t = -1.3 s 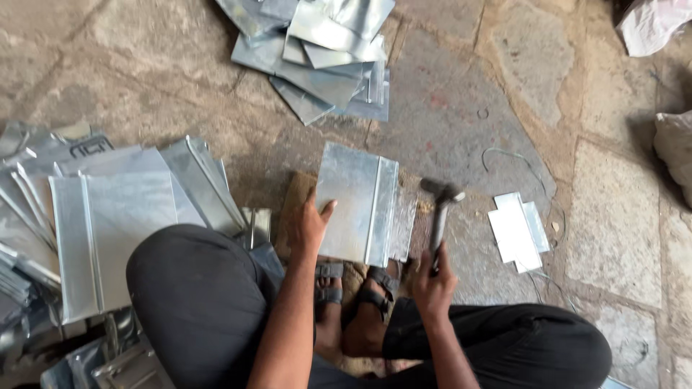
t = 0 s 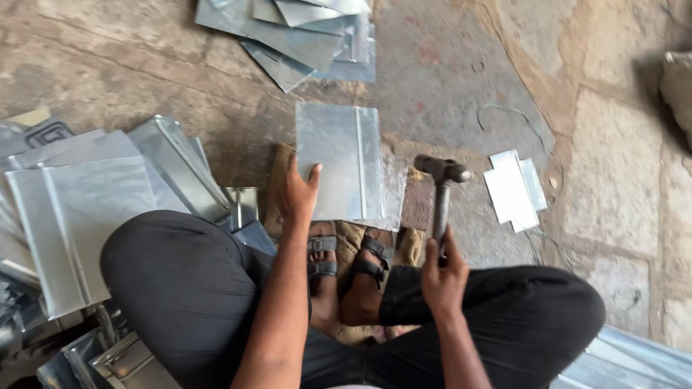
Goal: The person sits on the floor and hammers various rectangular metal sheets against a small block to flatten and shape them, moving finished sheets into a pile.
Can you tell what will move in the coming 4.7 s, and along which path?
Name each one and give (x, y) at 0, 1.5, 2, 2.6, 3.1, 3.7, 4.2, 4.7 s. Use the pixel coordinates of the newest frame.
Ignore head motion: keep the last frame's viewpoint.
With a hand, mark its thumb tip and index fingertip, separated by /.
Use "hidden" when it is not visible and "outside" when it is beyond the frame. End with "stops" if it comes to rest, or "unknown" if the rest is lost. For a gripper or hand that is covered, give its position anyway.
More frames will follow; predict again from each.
ridged rectangular metal sheet: (339, 162) (340, 156) (340, 151) (340, 147) (342, 150) (344, 154) (342, 146) (342, 152)
ball-peen hammer: (441, 203) (391, 235) (417, 241) (483, 243) (588, 241) (572, 213) (434, 187) (395, 213)
right hand: (428, 245)/(438, 227) (397, 260)/(404, 246) (416, 261)/(421, 249) (414, 248)/(424, 233) (513, 260)/(506, 248) (515, 259)/(514, 247) (433, 243)/(433, 224) (408, 244)/(413, 232)

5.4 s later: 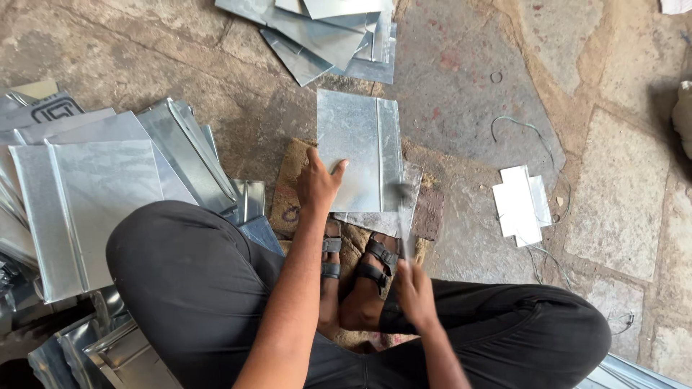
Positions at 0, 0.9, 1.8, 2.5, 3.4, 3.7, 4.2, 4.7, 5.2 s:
ball-peen hammer: (404, 227) (535, 217) (413, 229) (427, 222) (407, 233) (461, 248) (435, 225) (419, 221) (428, 243)
left hand: (344, 162)/(314, 156) (342, 156)/(310, 146) (341, 156)/(313, 151) (340, 156)/(310, 146) (338, 155)/(310, 150) (338, 158)/(310, 154) (337, 160)/(310, 155) (337, 158)/(312, 152) (324, 161)/(308, 150)
right hand: (413, 259)/(403, 268) (512, 268)/(487, 278) (416, 261)/(411, 268) (433, 265)/(420, 283) (415, 264)/(408, 282) (445, 277)/(427, 284) (429, 259)/(416, 265) (416, 255)/(410, 270) (424, 265)/(415, 278)

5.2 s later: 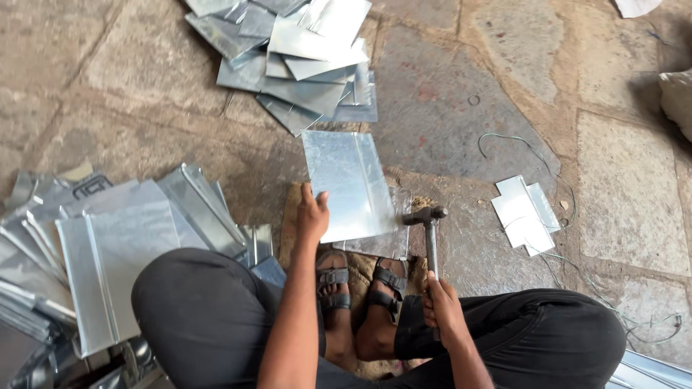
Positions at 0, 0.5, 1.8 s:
ridged rectangular metal sheet: (348, 186) (355, 215) (363, 178)
ball-peen hammer: (431, 253) (441, 247) (413, 244)
left hand: (325, 193)/(310, 186) (334, 186)/(339, 176) (341, 180)/(321, 182)
right hand: (432, 274)/(425, 289) (444, 272)/(428, 287) (410, 272)/(409, 289)

